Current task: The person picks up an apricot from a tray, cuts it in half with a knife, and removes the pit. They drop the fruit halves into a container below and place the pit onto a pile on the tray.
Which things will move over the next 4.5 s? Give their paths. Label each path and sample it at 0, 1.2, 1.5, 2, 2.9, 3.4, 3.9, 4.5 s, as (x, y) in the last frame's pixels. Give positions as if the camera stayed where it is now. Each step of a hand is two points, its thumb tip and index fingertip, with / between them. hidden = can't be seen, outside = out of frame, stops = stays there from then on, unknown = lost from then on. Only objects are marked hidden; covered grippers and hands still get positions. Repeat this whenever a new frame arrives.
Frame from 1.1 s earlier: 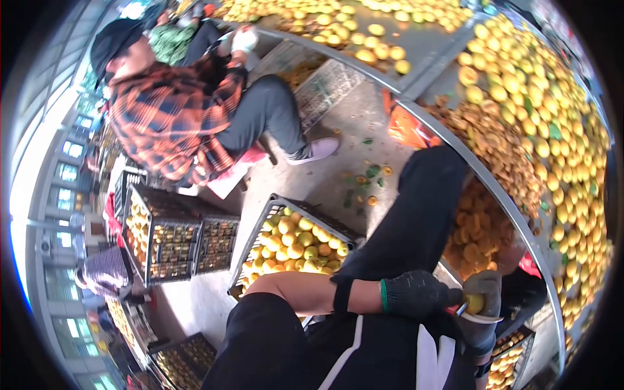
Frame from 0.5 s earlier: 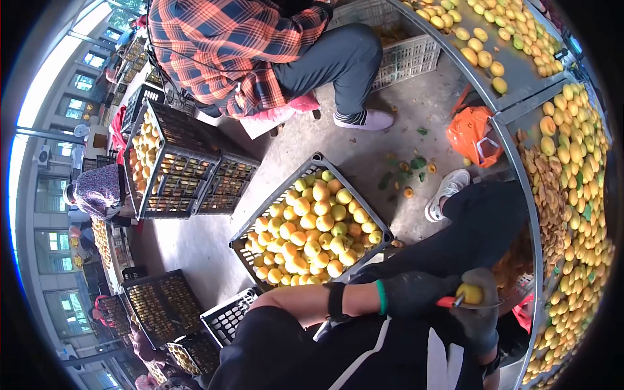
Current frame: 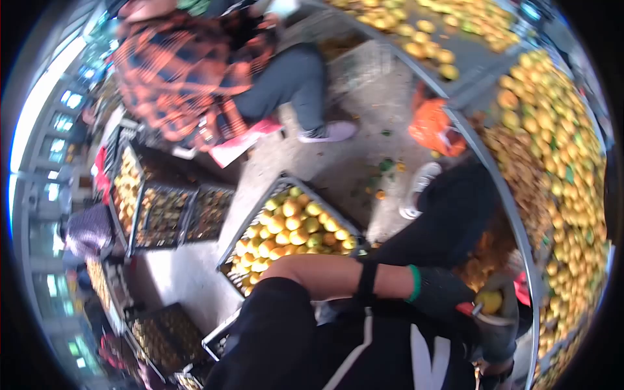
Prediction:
red-handled curved knife: (476, 312) (507, 294) (497, 310) (502, 302) (516, 308) (495, 312) (491, 309) (504, 303)
yellow apricot: (488, 301) (520, 315) (511, 320) (513, 321) (541, 318) (536, 329) (529, 329) (541, 318)
left hand: (454, 318)/(460, 307) (487, 313)/(503, 300) (486, 322)/(503, 303) (486, 326)/(499, 314) (510, 320)/(524, 300) (491, 316)/(499, 302) (487, 307)/(500, 297) (502, 312)/(504, 297)
right hand: (467, 313)/(491, 287) (506, 326)/(528, 304) (499, 331)/(518, 308) (502, 327)/(524, 312) (531, 330)/(547, 305) (518, 334)/(543, 321) (512, 324)/(538, 322) (534, 330)/(546, 304)

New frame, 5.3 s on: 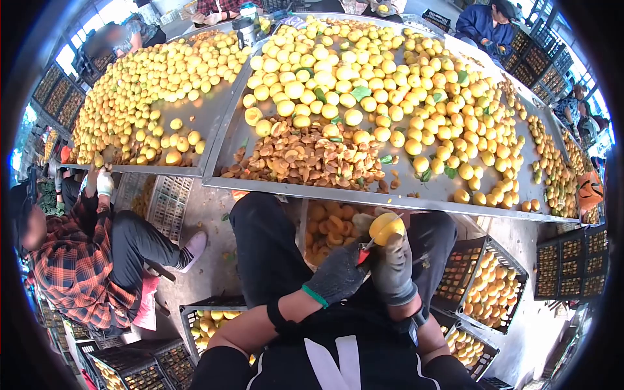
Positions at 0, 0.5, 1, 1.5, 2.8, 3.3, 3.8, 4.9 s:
red-handled curved knife: (367, 250) (357, 241) (355, 241) (355, 257) (304, 215) (307, 217) (318, 221) (296, 217)
yellow apricot: (387, 229) (376, 227) (369, 230) (373, 241) (335, 235) (373, 239) (357, 256) (349, 275)
left hand: (371, 262)/(366, 245) (357, 252)/(353, 234) (349, 245)/(347, 232) (355, 262)/(351, 246) (329, 225)/(334, 218) (335, 233)/(334, 222) (344, 237)/(344, 230) (322, 215)/(325, 218)
right hand: (395, 238)/(379, 211) (390, 230)/(376, 208) (376, 227)/(364, 216) (373, 253)/(371, 215) (364, 240)/(369, 218) (383, 231)/(367, 223) (356, 257)/(348, 251) (342, 280)/(337, 259)

